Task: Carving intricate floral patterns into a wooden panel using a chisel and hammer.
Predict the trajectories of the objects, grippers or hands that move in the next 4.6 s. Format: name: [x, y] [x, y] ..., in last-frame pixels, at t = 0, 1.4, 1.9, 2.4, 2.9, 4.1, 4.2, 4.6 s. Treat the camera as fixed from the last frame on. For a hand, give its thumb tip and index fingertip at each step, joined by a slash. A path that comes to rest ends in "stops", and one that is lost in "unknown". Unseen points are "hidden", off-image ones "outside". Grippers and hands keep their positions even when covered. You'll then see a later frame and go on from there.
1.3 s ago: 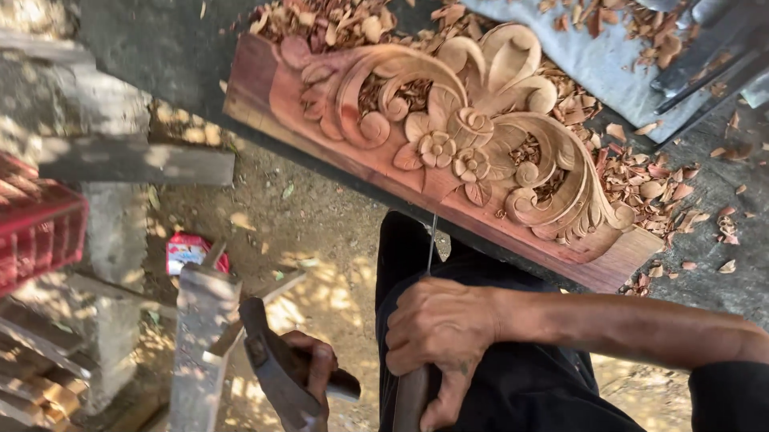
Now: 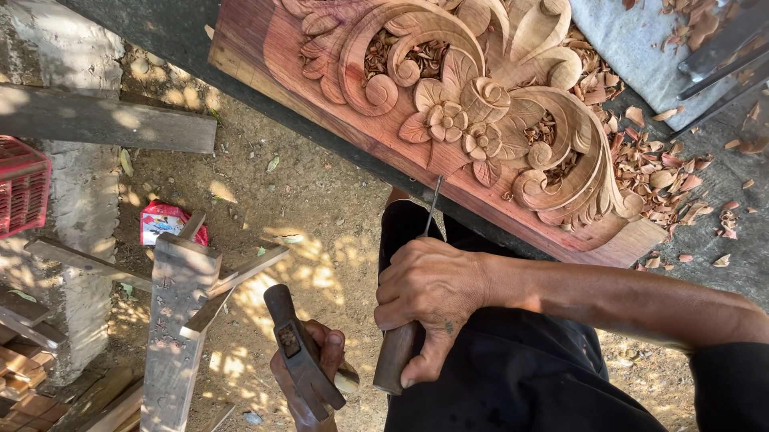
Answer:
wooden-handled chisel: [410, 300] [400, 279] [400, 274] [398, 263] [398, 256] [395, 241] [388, 233] [422, 300]
claw hammer: [302, 356] [359, 375] [353, 370] [336, 357] [332, 352] [327, 322] [311, 332] [328, 336]
left hand: [334, 332]/[323, 337] [376, 351]/[360, 349] [373, 347]/[363, 354] [361, 342]/[351, 351] [345, 336]/[336, 342] [348, 302]/[347, 312] [347, 303]/[344, 308] [345, 327]/[340, 337]
right hand: [410, 380]/[412, 319] [385, 348]/[396, 297] [385, 343]/[395, 293] [373, 332]/[395, 282] [368, 315]/[384, 270] [358, 287]/[369, 246] [359, 286]/[370, 249] [390, 379]/[396, 321]

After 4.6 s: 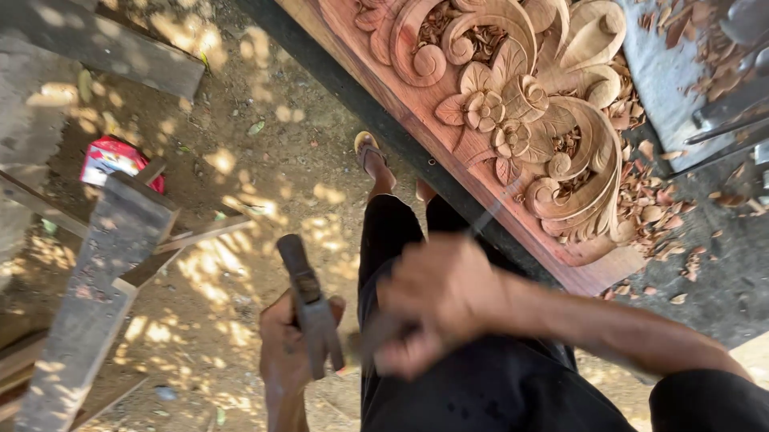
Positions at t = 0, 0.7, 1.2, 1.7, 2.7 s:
wooden-handled chisel: [427, 282] [395, 275] [396, 275] [387, 273] [403, 265]
claw hammer: [311, 306] [271, 320] [279, 319] [260, 362] [351, 364]
left hand: [330, 300]/[323, 309] [294, 319]/[291, 309] [306, 314]/[300, 316] [316, 326]/[307, 337] [367, 340]/[350, 350]
right hand: [382, 355]/[397, 299] [388, 359]/[388, 299] [382, 356]/[385, 292] [368, 348]/[376, 286] [385, 342]/[398, 286]

